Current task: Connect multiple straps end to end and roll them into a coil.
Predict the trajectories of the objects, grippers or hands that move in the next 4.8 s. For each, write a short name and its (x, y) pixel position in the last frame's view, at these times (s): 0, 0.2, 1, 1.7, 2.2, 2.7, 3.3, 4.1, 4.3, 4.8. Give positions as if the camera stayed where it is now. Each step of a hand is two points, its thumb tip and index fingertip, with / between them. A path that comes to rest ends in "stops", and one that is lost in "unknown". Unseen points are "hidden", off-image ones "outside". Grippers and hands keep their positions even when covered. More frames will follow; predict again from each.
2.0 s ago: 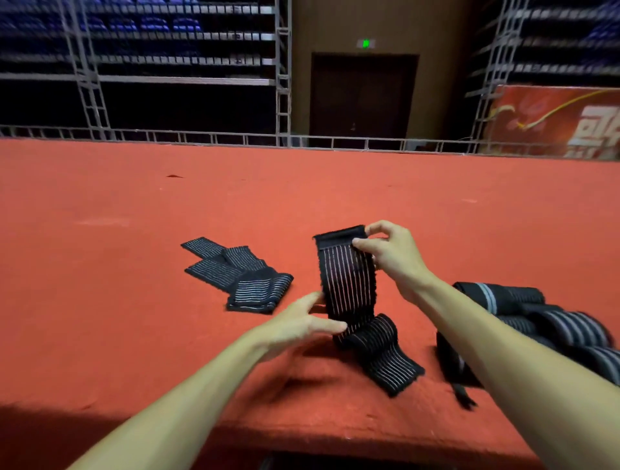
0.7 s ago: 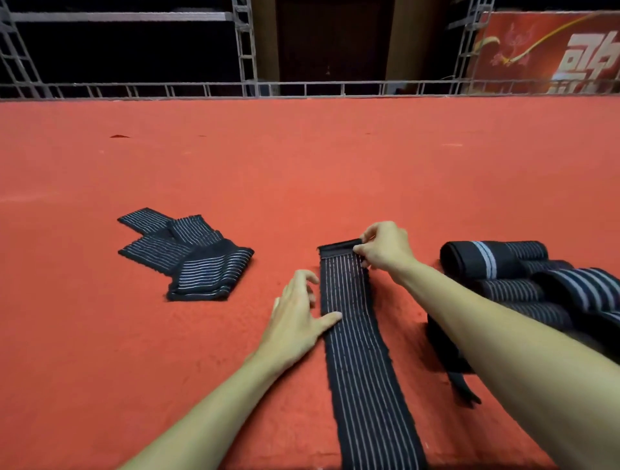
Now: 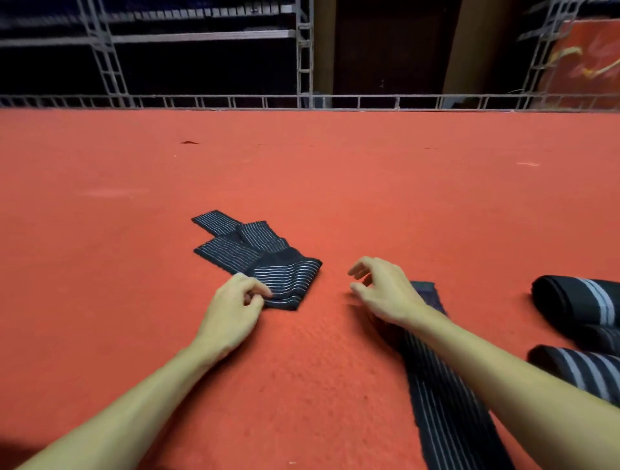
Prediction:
black pinstriped elastic strap: (281, 254) (275, 251) (304, 279) (324, 321) (339, 338) (337, 340) (363, 326) (381, 401) (369, 380) (351, 409)
left hand: (258, 300)/(273, 297) (223, 288)/(236, 280) (245, 294)/(251, 273) (288, 301)/(299, 289) (259, 279)/(266, 279) (257, 277)/(266, 277) (344, 289)/(359, 227) (372, 363)/(372, 354) (354, 354)/(343, 329) (369, 340)/(383, 342)
right hand: (354, 284)/(348, 276) (308, 271)/(299, 265) (353, 304)/(338, 303) (399, 337)/(347, 341) (292, 254)/(290, 250) (308, 243)/(309, 241) (390, 186)/(371, 158) (385, 248)/(379, 241) (373, 271)/(372, 265) (380, 277)/(377, 270)

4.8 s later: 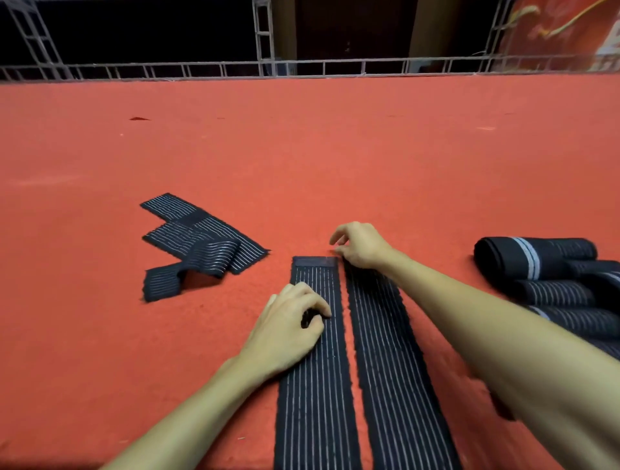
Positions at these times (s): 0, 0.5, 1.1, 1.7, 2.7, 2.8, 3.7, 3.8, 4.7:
black pinstriped elastic strap: (394, 373) (391, 368) (427, 384) (323, 371) (319, 342) (319, 346) (435, 438) (402, 411) (349, 344)
left hand: (320, 314)/(333, 314) (334, 311)/(334, 307) (418, 373)/(427, 349) (288, 274)/(297, 279) (296, 258)/(298, 250) (304, 261)/(300, 255) (375, 196)/(413, 199) (363, 223)/(393, 222) (337, 264)/(342, 256)
right hand: (334, 251)/(333, 244) (359, 252)/(359, 248) (394, 168)/(392, 168) (339, 265)/(323, 265) (320, 261)/(321, 259) (321, 260)/(322, 259) (416, 149)/(405, 153) (387, 190)/(385, 213) (350, 259)/(344, 259)

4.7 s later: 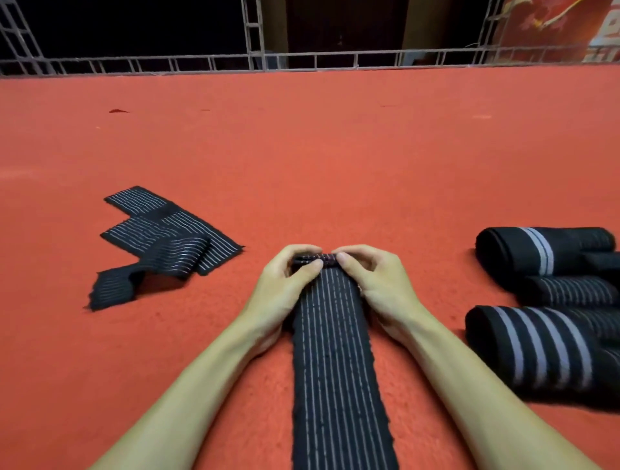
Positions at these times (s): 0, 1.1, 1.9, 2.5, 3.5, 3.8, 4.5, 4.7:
black pinstriped elastic strap: (335, 354) (337, 354) (335, 351) (334, 348) (335, 347) (332, 332) (329, 310) (335, 308)
left hand: (319, 261)/(325, 252) (326, 273)/(326, 255) (315, 277)/(323, 243) (321, 268)/(316, 247) (318, 276)/(318, 261) (320, 283)/(323, 261) (321, 285)/(318, 263) (325, 292)/(331, 261)
right hand: (335, 256)/(328, 255) (335, 270)/(335, 260) (329, 260)/(325, 262) (325, 264)/(323, 257) (330, 252)/(322, 255) (325, 270)/(325, 260) (329, 250)/(321, 260) (335, 259)/(332, 255)

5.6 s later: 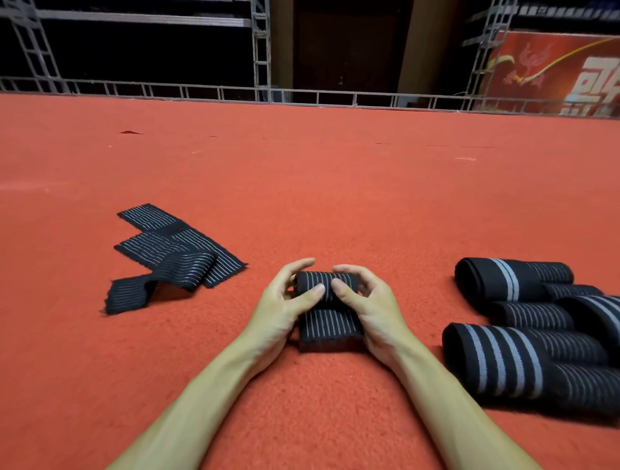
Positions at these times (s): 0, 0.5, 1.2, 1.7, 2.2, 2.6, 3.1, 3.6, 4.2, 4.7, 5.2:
black pinstriped elastic strap: (327, 300) (337, 281) (473, 310) (463, 317) stops
black pinstriped elastic strap: (172, 267) (172, 267) (172, 267) (172, 267) (172, 267) (171, 273) (265, 316) (336, 347) (329, 356) (347, 328) (373, 366)
left hand: (324, 293)/(321, 264) (330, 301)/(323, 257) (449, 318)/(446, 296) (376, 301)/(389, 293) (132, 299)/(141, 286) (119, 288)/(136, 276) (193, 291)/(208, 277) (237, 304)/(242, 296) (273, 314)/(270, 305) (310, 311)/(345, 240) (413, 291)/(436, 280)
right hand: (328, 284)/(331, 273) (337, 263)/(337, 270) (471, 298)/(478, 301) (413, 282)/(405, 283) (229, 284)/(232, 273) (193, 249)/(197, 263) (289, 266)/(300, 280) (364, 323)/(362, 322) (275, 281)/(275, 297) (335, 231)/(314, 206) (391, 136)/(377, 146)

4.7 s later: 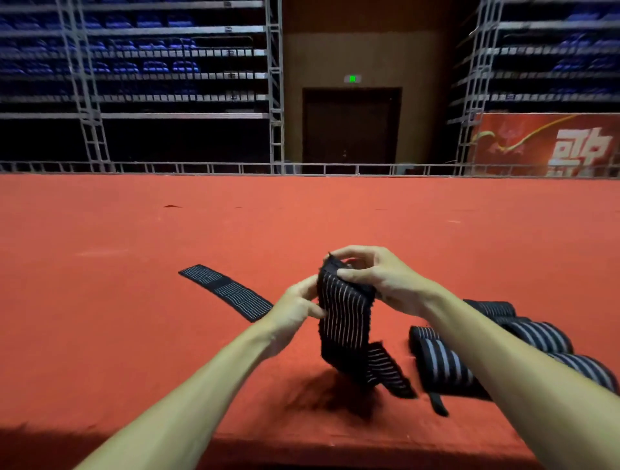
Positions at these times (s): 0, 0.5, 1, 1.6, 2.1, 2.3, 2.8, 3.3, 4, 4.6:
black pinstriped elastic strap: (347, 334) (360, 349) (353, 383) (363, 401) stops
black pinstriped elastic strap: (225, 288) (225, 288) (225, 288) (225, 288) (224, 288) (234, 290) (278, 316) (284, 375) (295, 375) (284, 347)
left hand: (326, 319)/(343, 281) (363, 293)/(375, 292) (340, 346)/(332, 326) (262, 321)/(266, 319) (250, 313)/(254, 308) (246, 312)/(247, 302) (281, 325)/(274, 302) (260, 346)/(263, 348) (223, 314)/(227, 313) (271, 296)/(273, 281)
right hand: (336, 275)/(326, 263) (357, 234)/(352, 237) (351, 294)/(348, 289) (320, 305)/(316, 299) (258, 299)/(264, 301) (268, 297)/(273, 298) (298, 340)/(305, 334) (298, 328)/(307, 338) (237, 317)/(249, 313) (293, 259)/(288, 258)

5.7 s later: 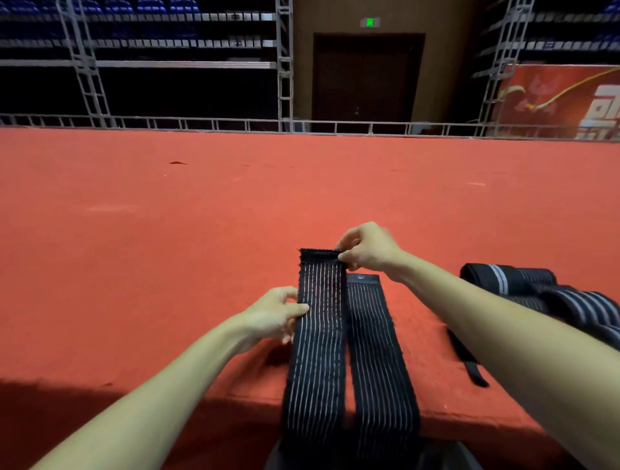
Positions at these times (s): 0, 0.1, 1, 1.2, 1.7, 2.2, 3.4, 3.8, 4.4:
black pinstriped elastic strap: (380, 363) (380, 363) (373, 354) (375, 335) (394, 337) (333, 340) (318, 329) (320, 323) (350, 340)
black pinstriped elastic strap: (318, 349) (318, 344) (308, 362) (308, 362) (308, 362) (308, 362) hidden hidden (302, 371)
left hand: (308, 306)/(314, 305) (307, 302)/(308, 301) (332, 303)/(336, 303) (347, 305)/(345, 281) (380, 299)/(386, 290) (325, 320)/(331, 312) (304, 270)/(301, 265) (307, 261)/(308, 258) (344, 248)/(369, 250)
right hand: (343, 258)/(336, 255) (340, 259)/(335, 256) (370, 276)/(373, 276) (369, 252)/(370, 251) (381, 229)/(378, 226) (340, 263)/(342, 258) (324, 277)/(325, 272) (326, 273)/(331, 267) (379, 250)/(380, 245)

